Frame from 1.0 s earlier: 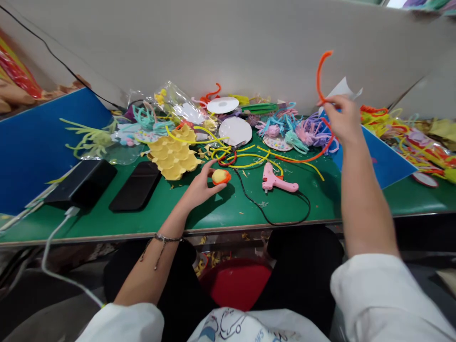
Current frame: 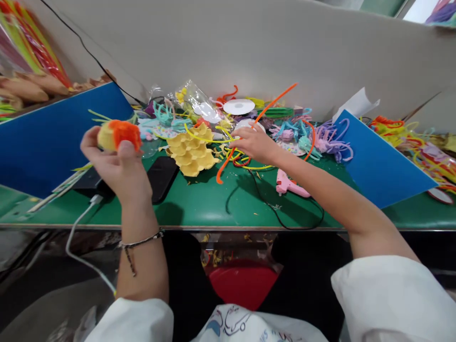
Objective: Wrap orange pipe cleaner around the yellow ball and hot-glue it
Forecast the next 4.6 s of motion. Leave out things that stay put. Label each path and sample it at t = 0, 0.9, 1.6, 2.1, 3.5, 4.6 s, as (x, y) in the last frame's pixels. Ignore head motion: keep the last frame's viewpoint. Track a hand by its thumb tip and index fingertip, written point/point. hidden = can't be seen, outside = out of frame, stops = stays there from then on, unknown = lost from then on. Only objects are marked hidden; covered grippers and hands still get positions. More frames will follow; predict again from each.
yellow ball partly wrapped in orange: (119, 137) (237, 163) (240, 171) (236, 171) (242, 182) (241, 181)
pink hot glue gun: (289, 185) (285, 183) (298, 177) (289, 191) (288, 206) (294, 194)
orange pipe cleaner: (252, 126) (244, 160) stops
left hand: (128, 135)/(106, 126) (243, 174)/(227, 150) (237, 167)/(241, 167) (236, 166)/(237, 165) (237, 171)/(246, 170) (238, 172)/(244, 168)
right hand: (239, 146)/(230, 147) (296, 190)/(292, 188) (282, 184)/(282, 183) (273, 199)/(276, 191) (283, 191)/(281, 195) (278, 200)/(279, 196)

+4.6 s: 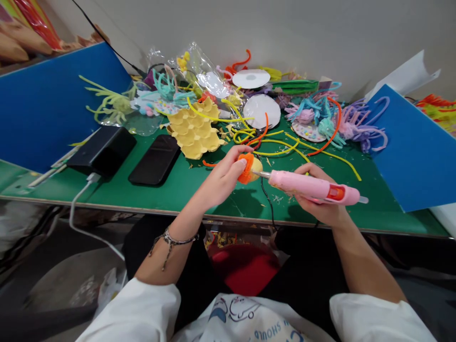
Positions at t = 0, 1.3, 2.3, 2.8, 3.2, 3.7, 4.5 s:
yellow ball partly wrapped in orange: (249, 168) (250, 169) (255, 168) (256, 166) stops
pink hot glue gun: (313, 188) (315, 185) (325, 181) (327, 180) stops
left hand: (246, 157)/(254, 153) (247, 162)/(251, 155) (256, 178)/(259, 151) (254, 178)/(261, 151) stops
right hand: (292, 194)/(295, 189) (291, 189)/(300, 184) (296, 187)/(304, 183) (297, 186)/(306, 183) (299, 188)/(309, 180) (298, 188)/(307, 183) (297, 187)/(310, 181)

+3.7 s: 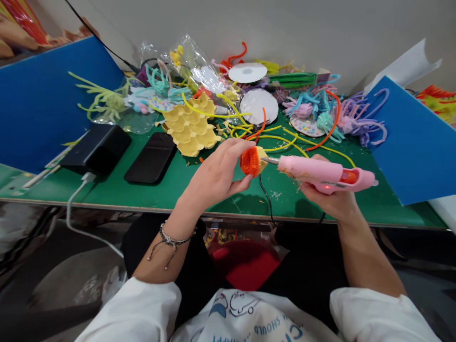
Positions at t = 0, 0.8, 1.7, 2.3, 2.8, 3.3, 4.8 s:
yellow ball partly wrapped in orange: (254, 161) (255, 160) (257, 159) (258, 161) (260, 162) (262, 165) (232, 144)
pink hot glue gun: (325, 173) (325, 171) (325, 169) (327, 168) (327, 167) (325, 166) (297, 182)
left hand: (248, 172)/(258, 146) (249, 173)/(259, 147) (248, 171)/(262, 153) (247, 172)/(262, 156) (249, 173)/(261, 160) (252, 180)/(262, 172) (219, 134)/(220, 132)
right hand: (296, 183)/(305, 178) (295, 182)/(308, 176) (295, 181)/(309, 180) (296, 181)/(310, 178) (297, 180)/(309, 179) (298, 179)/(307, 179) (313, 152)/(315, 152)

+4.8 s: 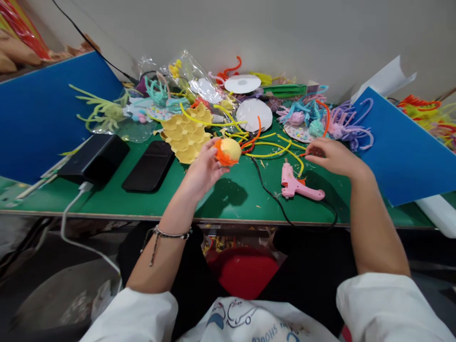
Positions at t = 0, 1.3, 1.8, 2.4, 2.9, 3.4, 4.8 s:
yellow ball partly wrapped in orange: (228, 152) (200, 141) (225, 152) (248, 162) (251, 162) (246, 161) (253, 174)
orange pipe cleaner: (250, 143) (240, 155) (257, 144) (259, 147) (260, 152) (249, 165) (265, 167)
left hand: (216, 143)/(217, 141) (189, 135)/(193, 133) (216, 145)/(222, 146) (238, 152)/(246, 159) (241, 153)/(254, 160) (263, 171)/(251, 153) (256, 187)/(259, 168)
right hand: (305, 157)/(307, 158) (233, 169)/(234, 173) (262, 147)/(262, 153) (244, 180)/(262, 141) (250, 175)/(262, 149) (249, 181)/(253, 166) (270, 166)/(272, 175)

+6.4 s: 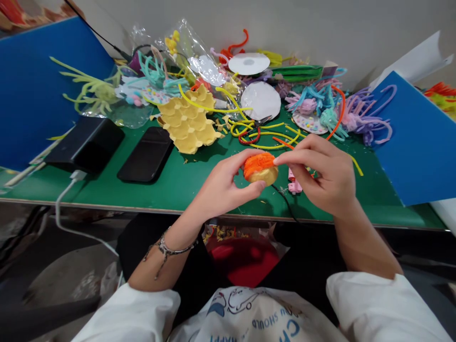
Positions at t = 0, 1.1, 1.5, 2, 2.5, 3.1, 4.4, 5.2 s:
yellow ball partly wrapped in orange: (261, 169) (263, 175) (263, 179) (264, 181) (263, 181) (263, 181) (266, 181) (266, 183)
orange pipe cleaner: (286, 146) (284, 145) (286, 164) (286, 165) (290, 150) (299, 173) (303, 171) (303, 176)
left hand: (263, 182)/(268, 159) (265, 173)/(275, 166) (262, 178)/(273, 174) (263, 181)/(270, 178) (261, 183)/(267, 177) (254, 185)/(268, 169) (259, 188)/(273, 159) (256, 190)/(275, 169)
right hand: (288, 160)/(270, 166) (276, 169)/(260, 178) (269, 173)/(259, 184) (270, 174)/(262, 185) (268, 176)/(258, 184) (278, 173)/(271, 176) (287, 170)/(276, 176) (283, 171)/(269, 177)

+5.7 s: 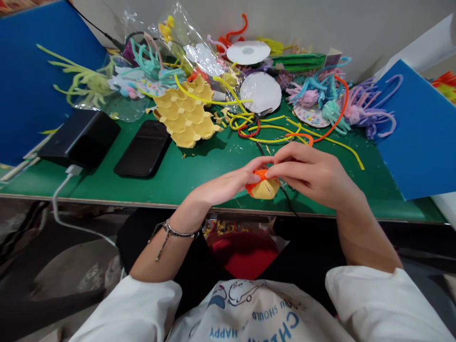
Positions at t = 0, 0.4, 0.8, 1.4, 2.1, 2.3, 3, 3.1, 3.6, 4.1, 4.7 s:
yellow ball partly wrapped in orange: (263, 184) (260, 180) (259, 177) (258, 178) (256, 177) (256, 177) (258, 182) (258, 182) (255, 170) (267, 176) (266, 187)
orange pipe cleaner: (303, 139) (287, 167) (302, 171) (301, 139) (307, 171) (306, 171) (307, 138) (307, 138) (289, 160) (286, 164) (304, 143)
left hand: (264, 178)/(280, 165) (262, 174)/(278, 156) (258, 174)/(272, 150) (253, 176)/(273, 150) (248, 176)/(271, 148) (249, 175)/(271, 148) (254, 179)/(274, 150) (254, 179)/(274, 150) (245, 159)/(262, 140) (254, 164)/(275, 146) (266, 186)/(274, 182)
right hand: (276, 173)/(268, 184) (278, 171)/(269, 173) (282, 168)/(271, 172) (279, 171)/(268, 176) (281, 169)/(271, 175) (281, 170)/(270, 175) (277, 175)/(268, 182) (277, 175)/(268, 183) (265, 187)/(262, 149) (261, 195)/(260, 164) (267, 200)/(256, 177)

